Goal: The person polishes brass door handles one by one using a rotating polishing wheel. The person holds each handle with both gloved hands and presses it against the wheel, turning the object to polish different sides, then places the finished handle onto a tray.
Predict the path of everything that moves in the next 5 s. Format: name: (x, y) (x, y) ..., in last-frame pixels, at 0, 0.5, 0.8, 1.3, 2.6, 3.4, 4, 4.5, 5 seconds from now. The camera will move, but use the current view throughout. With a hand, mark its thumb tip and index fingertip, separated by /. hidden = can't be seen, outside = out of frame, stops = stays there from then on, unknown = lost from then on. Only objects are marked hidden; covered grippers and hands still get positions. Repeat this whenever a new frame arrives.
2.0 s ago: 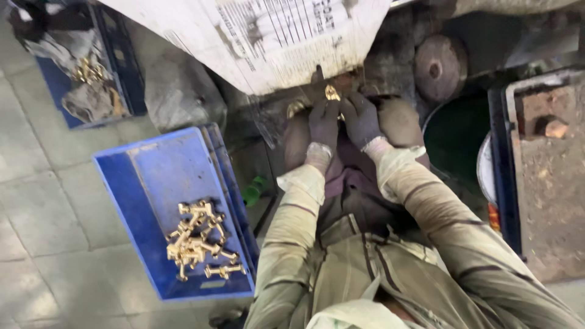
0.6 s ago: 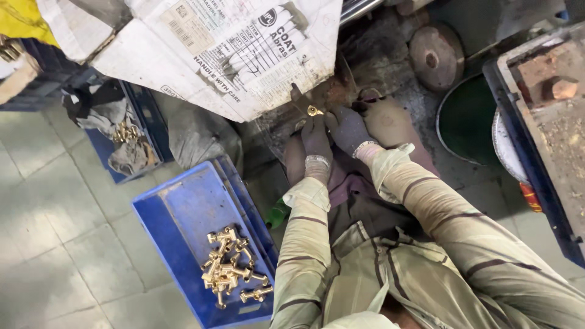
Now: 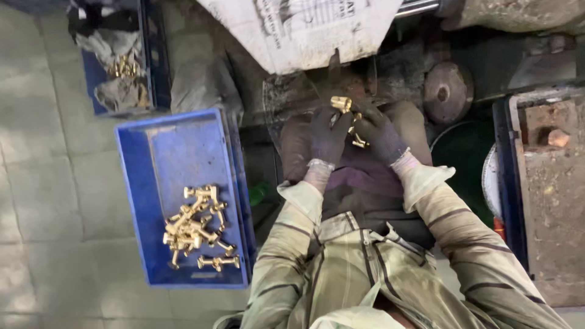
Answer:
brass door handle: (351, 122) (339, 121) (332, 117) (331, 113) (334, 120) (336, 101) (344, 101) (342, 100) (349, 94)
left hand: (349, 115)/(342, 113) (336, 109)/(332, 106) (333, 102)/(334, 102) (334, 96)/(336, 94) (325, 104)/(319, 95) (328, 97)/(331, 101) (333, 95)/(338, 99) (332, 96)/(336, 100) (342, 95)/(338, 88)
right hand: (355, 122)/(350, 103) (334, 135)/(337, 111) (320, 123)/(328, 104) (324, 115)/(333, 103) (342, 127)/(336, 100) (331, 104)/(335, 90) (339, 106)/(347, 84) (338, 104)/(345, 89) (350, 103)/(354, 86)

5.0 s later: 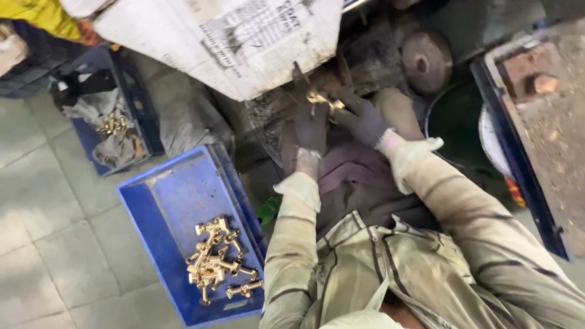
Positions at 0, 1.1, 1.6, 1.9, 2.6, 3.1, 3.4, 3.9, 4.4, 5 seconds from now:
brass door handle: (333, 104) (318, 103) (313, 104) (312, 108) (353, 157) (360, 148) (363, 142) (368, 133) (351, 141) (322, 111)
small gray rag: hidden hidden hidden hidden hidden hidden hidden hidden (264, 143) (300, 100)
left hand: (325, 107)/(320, 100) (318, 104)/(319, 104) (314, 107)/(314, 106) (313, 113)/(310, 108) (355, 167)/(334, 155) (295, 156)/(285, 145) (276, 155)/(256, 141) (282, 167)/(269, 163) (278, 146)/(256, 132) (308, 103)/(301, 96)
right hand: (335, 115)/(336, 95) (325, 108)/(320, 112) (322, 110)/(318, 113) (322, 114)/(320, 109) (370, 134)/(333, 123) (388, 128)/(347, 130) (391, 120)/(357, 119) (397, 114)/(356, 122) (348, 164)/(341, 130) (322, 122)/(317, 106)

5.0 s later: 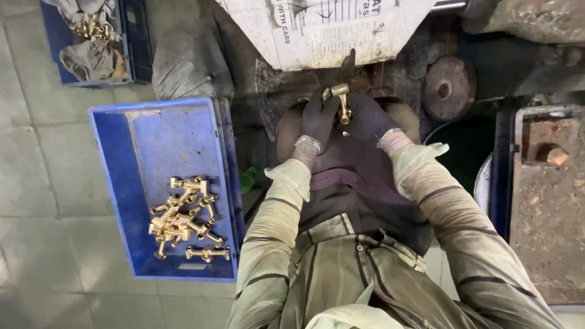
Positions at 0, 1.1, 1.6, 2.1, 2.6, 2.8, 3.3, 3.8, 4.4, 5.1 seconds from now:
brass door handle: (345, 112) (345, 110) (349, 113) (348, 106) (373, 136) (365, 135) (344, 102) (345, 99) (346, 106) (342, 108)
left hand: (335, 100)/(328, 89) (334, 91)/(338, 92) (339, 95)/(342, 92) (340, 98)/(339, 91) (323, 119)/(328, 98) (328, 115)/(335, 100) (338, 90)/(328, 77) (338, 90)/(340, 87) (340, 88)/(335, 80) (338, 88)/(337, 81)
right hand: (340, 124)/(340, 106) (340, 124)/(335, 107) (346, 124)/(344, 108) (342, 115)/(343, 102) (373, 154)/(369, 108) (356, 153)/(352, 123) (336, 113)/(334, 96) (335, 112)/(332, 103) (340, 120)/(337, 99) (329, 115)/(330, 97)

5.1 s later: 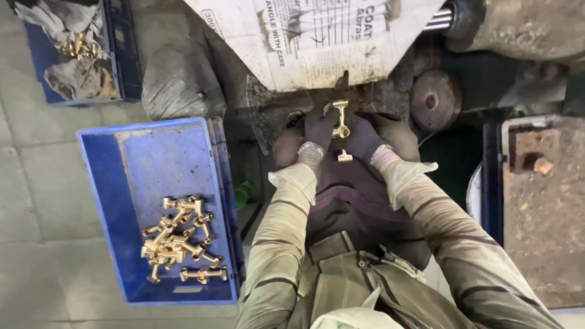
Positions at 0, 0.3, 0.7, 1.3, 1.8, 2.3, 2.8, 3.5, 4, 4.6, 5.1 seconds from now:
brass door handle: (342, 131) (344, 128) (345, 125) (353, 153) (435, 241) (427, 239) (421, 237) (427, 219) (569, 199) (580, 180) (573, 191)
small gray rag: (327, 109) (328, 113) (331, 117) (337, 123) (424, 229) (421, 223) (413, 208) (400, 198) (267, 172) hidden hidden
orange-brown lump of polishing compound: (543, 165) (543, 165) (543, 165) (543, 165) (543, 165) (543, 165) (543, 165) (543, 165) (543, 165) (543, 165) (482, 145)
left hand: (338, 111)/(336, 104) (339, 114)/(332, 108) (336, 113)/(338, 106) (345, 128)/(343, 118) (429, 246)/(447, 219) (422, 242)/(441, 212) (406, 222)/(421, 195) (400, 215)/(409, 183) (277, 173)/(264, 165) (277, 157)/(272, 151) (285, 148)/(277, 140)
right hand: (330, 138)/(330, 120) (335, 134)/(333, 120) (335, 139)/(332, 125) (346, 169)/(343, 144) (394, 206)/(431, 198) (397, 210)/(429, 202) (393, 212)/(429, 204) (410, 200)/(442, 199) (546, 199)/(568, 202) (544, 186)/(565, 187) (470, 150)/(472, 141)

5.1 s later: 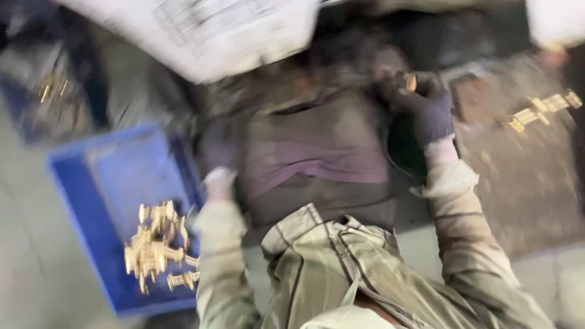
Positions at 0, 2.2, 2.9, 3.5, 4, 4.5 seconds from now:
brass door handle: (157, 211) (138, 206) (220, 151) (290, 101) (281, 102) (286, 105)
orange-brown lump of polishing compound: (409, 83) hidden (453, 119) stops
left hand: (234, 125)/(226, 119) (158, 201)/(158, 194) (213, 170)/(200, 144) (278, 106)/(283, 110) (270, 109)/(273, 104) (274, 108)/(278, 105)
right hand: (402, 92)/(404, 83) (391, 73)/(409, 54) (287, 154)/(289, 112) (284, 118)/(283, 92) (272, 110)/(281, 94) (278, 112)/(291, 98)

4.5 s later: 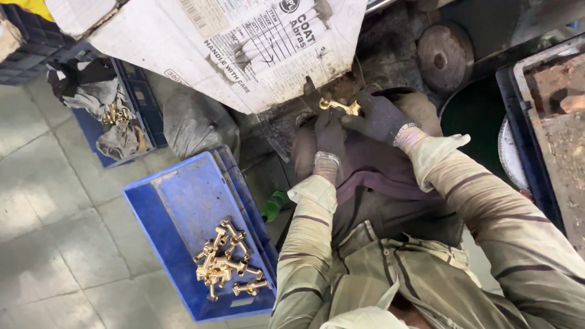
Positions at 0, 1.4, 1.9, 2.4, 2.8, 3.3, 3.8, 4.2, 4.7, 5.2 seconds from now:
brass door handle: (351, 109) (346, 106) (335, 126) (337, 117) (339, 111) (326, 113) (337, 103) (339, 104) (341, 145) (348, 139)
left hand: (337, 112)/(341, 108) (333, 108)/(337, 109) (331, 125)/(330, 119) (334, 120)/(336, 118) (334, 117)/(337, 117) (324, 119)/(326, 115) (333, 109)/(335, 110) (334, 111)/(335, 110) (334, 147)/(329, 139) (339, 135)/(341, 130)
right hand: (344, 120)/(357, 103) (341, 118)/(349, 98) (341, 136)/(334, 122) (340, 121)/(337, 122) (342, 127)/(341, 119) (333, 122)/(330, 119) (342, 123)/(339, 113) (342, 125)/(340, 114) (352, 144)/(341, 129) (352, 143)/(345, 124)

